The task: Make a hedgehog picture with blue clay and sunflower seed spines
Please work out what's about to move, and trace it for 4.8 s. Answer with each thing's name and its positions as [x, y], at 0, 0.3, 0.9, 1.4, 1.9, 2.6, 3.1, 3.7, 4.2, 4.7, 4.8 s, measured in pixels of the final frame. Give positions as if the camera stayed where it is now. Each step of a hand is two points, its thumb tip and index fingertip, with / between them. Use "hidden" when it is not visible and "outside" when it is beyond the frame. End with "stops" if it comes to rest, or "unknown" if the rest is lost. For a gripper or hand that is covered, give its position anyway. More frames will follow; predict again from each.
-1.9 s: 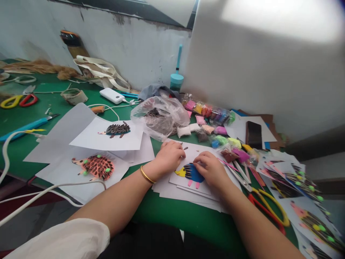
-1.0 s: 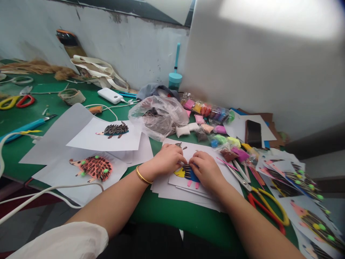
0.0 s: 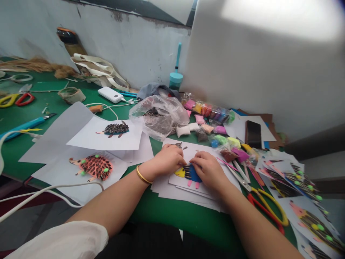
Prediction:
sunflower seed: [185, 148] [185, 148] [185, 148] [185, 148] [185, 148] [199, 163] [194, 165] [191, 166] [191, 166] hidden hidden
left hand: [182, 165]/[186, 167] [181, 165]/[186, 165] [183, 166]/[186, 167] [182, 165]/[186, 167] [179, 158]/[184, 160] [179, 157]/[184, 158] [180, 158]/[185, 158] [180, 158]/[185, 158] [180, 157]/[185, 158] [175, 150]/[178, 149] [177, 152]/[179, 151]
right hand: [194, 163]/[189, 163] [194, 164]/[190, 164] [192, 162]/[189, 164] [195, 159]/[190, 160] [187, 148]/[186, 149] [202, 163]/[199, 162] [198, 165]/[195, 166] [195, 165]/[192, 166] [194, 165]/[192, 167] [200, 162]/[196, 162] [198, 159]/[194, 159]

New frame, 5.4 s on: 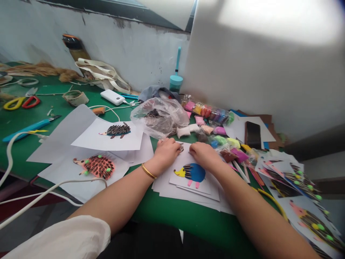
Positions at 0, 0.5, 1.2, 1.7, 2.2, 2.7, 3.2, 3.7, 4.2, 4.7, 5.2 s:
white card with blue clay hedgehog: [190, 175] [190, 175] [190, 175] [190, 175] [190, 175] [190, 175] [193, 171] [194, 166] stops
left hand: [180, 150]/[179, 151] [183, 161]/[184, 159] [184, 161]/[188, 161] [183, 161]/[191, 163] [183, 161]/[190, 164] [182, 161]/[184, 158] [185, 158]/[188, 153] [186, 152]/[187, 151] [182, 149]/[184, 148] [186, 151]/[183, 151] [186, 155]/[182, 152]
right hand: [192, 150]/[190, 152] [201, 163]/[199, 163] [196, 162]/[194, 164] [196, 162]/[193, 165] [196, 162]/[193, 165] [206, 160]/[203, 161] [207, 158]/[207, 160] [210, 153]/[202, 149] [209, 158]/[208, 160] [208, 155]/[204, 155] [201, 159]/[196, 158]

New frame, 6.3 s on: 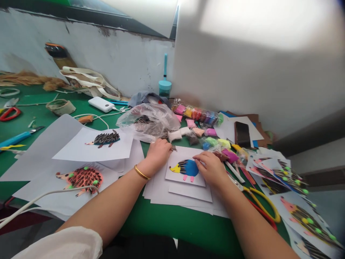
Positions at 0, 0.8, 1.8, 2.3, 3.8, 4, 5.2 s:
left hand: [171, 149]/[170, 151] [187, 157]/[190, 153] [176, 157]/[181, 157] [177, 157]/[181, 158] [171, 150]/[171, 151] [181, 153]/[182, 153] [175, 156]/[181, 155]
right hand: [197, 160]/[192, 159] [195, 160]/[190, 158] [193, 163]/[190, 164] [189, 163]/[188, 165] [195, 159]/[191, 158] [192, 161]/[189, 159] [191, 165]/[189, 166]

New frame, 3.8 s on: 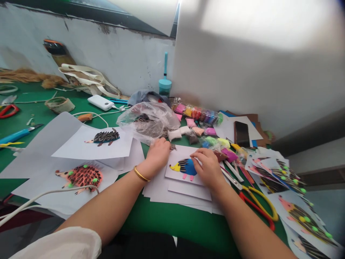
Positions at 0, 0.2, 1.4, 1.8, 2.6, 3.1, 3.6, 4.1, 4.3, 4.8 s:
left hand: [171, 149]/[170, 150] [181, 151]/[181, 152] [175, 155]/[180, 154] [175, 155]/[180, 155] [168, 144]/[171, 145] [168, 148]/[167, 149] [185, 161]/[186, 162] [174, 153]/[178, 155] stops
right hand: [194, 158]/[190, 157] [191, 160]/[189, 157] [190, 164]/[188, 165] [189, 164]/[189, 166] [191, 164]/[191, 165] [194, 161]/[192, 163] [192, 162]/[191, 165] [192, 166]/[191, 169] stops

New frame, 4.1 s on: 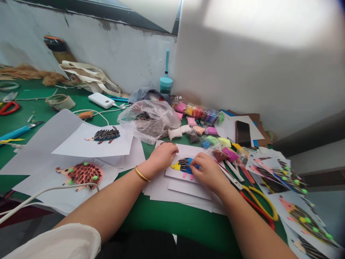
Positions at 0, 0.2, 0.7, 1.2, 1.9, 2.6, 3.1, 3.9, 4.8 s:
left hand: [174, 152]/[178, 153] [174, 153]/[178, 153] [174, 152]/[178, 153] [171, 147]/[175, 147] [171, 146]/[171, 147] [188, 155]/[191, 147] [177, 147]/[180, 144] [174, 144]/[176, 142] [174, 152]/[173, 153]
right hand: [193, 165]/[191, 168] [192, 165]/[190, 168] [190, 165]/[189, 168] [193, 165]/[193, 166] [194, 160]/[193, 162] [195, 159]/[193, 157] [195, 169]/[192, 170] [190, 168]/[188, 171] [196, 165]/[193, 165]

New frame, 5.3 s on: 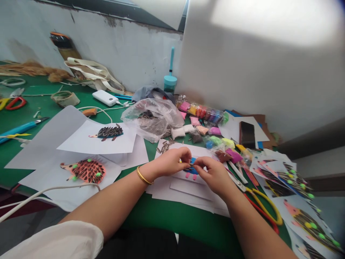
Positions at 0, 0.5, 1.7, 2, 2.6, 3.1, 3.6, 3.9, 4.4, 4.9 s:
left hand: [188, 165]/[190, 162] [176, 154]/[180, 156] [172, 140]/[174, 139] [169, 149]/[166, 148] [192, 157]/[186, 158] [191, 167]/[189, 165] [187, 164]/[185, 161] [186, 165]/[185, 162] [188, 169]/[186, 163] [185, 171]/[185, 165]
right hand: [196, 166]/[194, 167] [197, 170]/[197, 174] [193, 171]/[196, 173] [196, 166]/[199, 170] [195, 162]/[193, 161] [206, 159]/[205, 162] [198, 171]/[198, 171] [193, 174]/[195, 175] [195, 170]/[195, 172] [200, 170]/[195, 171]

